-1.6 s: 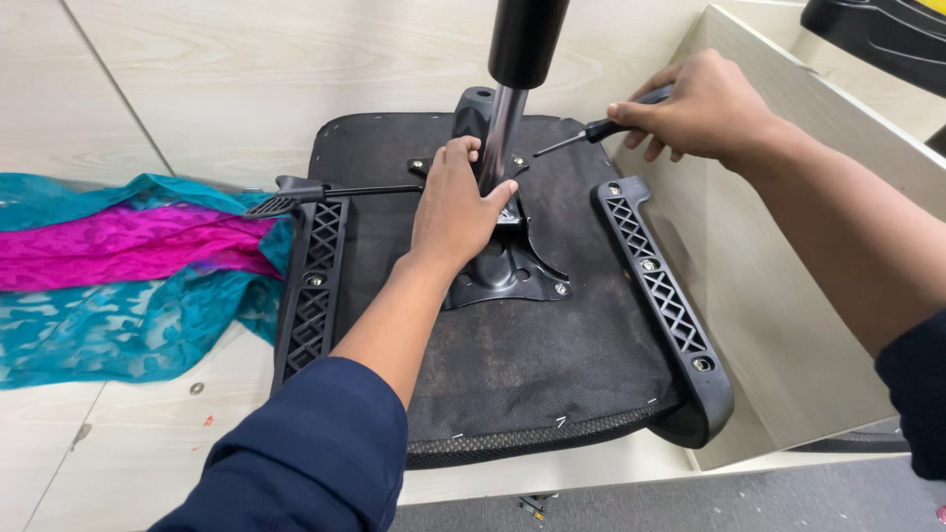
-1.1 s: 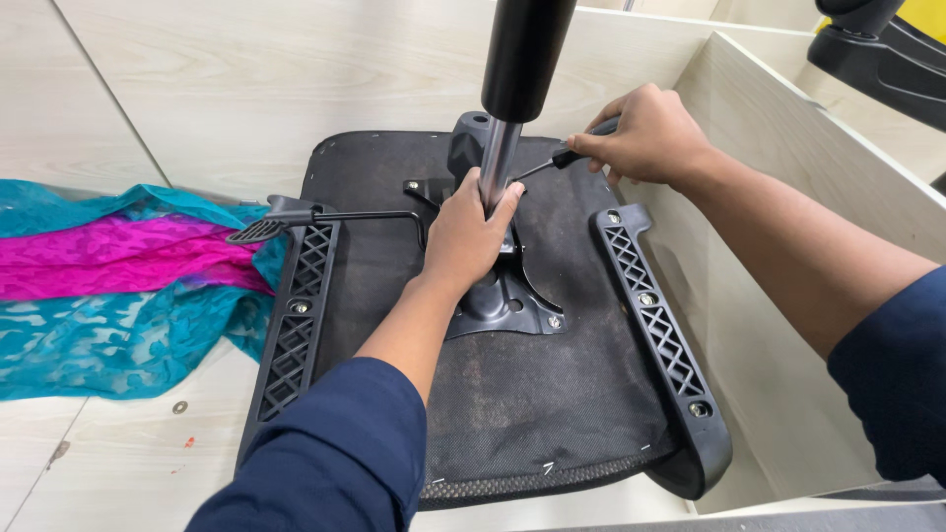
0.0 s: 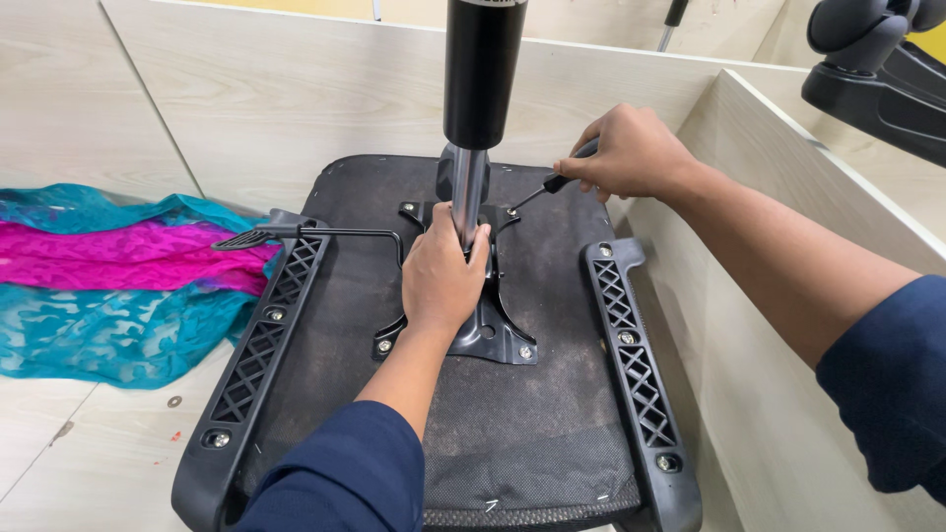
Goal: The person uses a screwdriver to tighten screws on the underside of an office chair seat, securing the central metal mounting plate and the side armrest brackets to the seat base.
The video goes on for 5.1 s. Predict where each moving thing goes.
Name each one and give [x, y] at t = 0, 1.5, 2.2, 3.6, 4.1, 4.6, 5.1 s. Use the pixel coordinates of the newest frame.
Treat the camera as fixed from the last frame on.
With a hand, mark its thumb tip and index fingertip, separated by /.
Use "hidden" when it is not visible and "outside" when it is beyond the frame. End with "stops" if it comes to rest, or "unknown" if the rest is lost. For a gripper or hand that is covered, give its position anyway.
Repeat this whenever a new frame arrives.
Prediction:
black-handled screwdriver: [559, 179] [519, 124] [519, 134] [545, 150] [541, 152] [528, 149] [526, 146]
right hand: [560, 168]/[582, 167] [514, 101]/[503, 74] [512, 104]/[509, 78] [564, 153]/[561, 137] [555, 149]/[558, 133] [530, 145]/[549, 122] [533, 138]/[562, 121]

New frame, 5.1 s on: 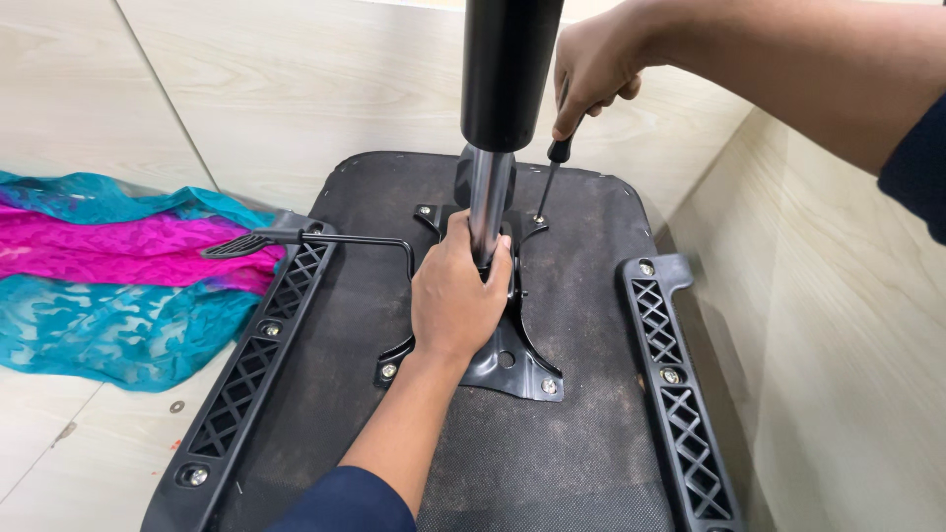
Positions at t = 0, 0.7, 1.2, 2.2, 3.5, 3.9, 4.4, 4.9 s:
right hand: [570, 137]/[604, 118] [587, 145]/[585, 120] [562, 138]/[568, 118] [588, 147]/[602, 128] [588, 156]/[594, 142] [587, 155]/[596, 142] [577, 158]/[606, 146] [564, 159]/[593, 135]

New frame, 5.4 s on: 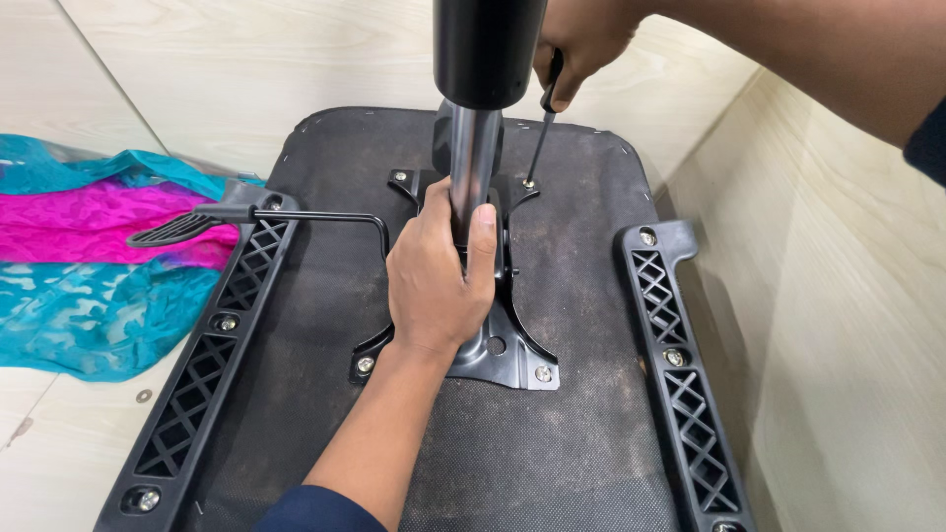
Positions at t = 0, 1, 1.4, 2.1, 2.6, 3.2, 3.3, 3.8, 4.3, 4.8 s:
black-handled screwdriver: [550, 100] [570, 112] [572, 117] [566, 120] [583, 129] [576, 202] [572, 204] [566, 220] [586, 240] [690, 269]
black office chair seat with gas cylinder and armrests: [460, 324] [464, 320] [464, 323] [462, 327] [462, 339] [468, 333] [467, 332] [472, 323] [473, 333] [471, 364]
left hand: [488, 206]/[467, 187] [502, 213]/[481, 200] [505, 216]/[484, 205] [511, 206]/[484, 213] [531, 131]/[499, 193] [502, 139]/[501, 192] [504, 137]/[505, 191] [493, 109]/[503, 175] [518, 145]/[444, 133] [538, 289]/[477, 225]
right hand: [556, 115]/[564, 95] [578, 119]/[601, 102] [576, 125]/[602, 100] [567, 132]/[602, 107] [585, 141]/[627, 125] [578, 209]/[592, 205] [574, 214]/[589, 210] [570, 228]/[583, 221] [603, 267]/[612, 221] [702, 259]/[732, 237]

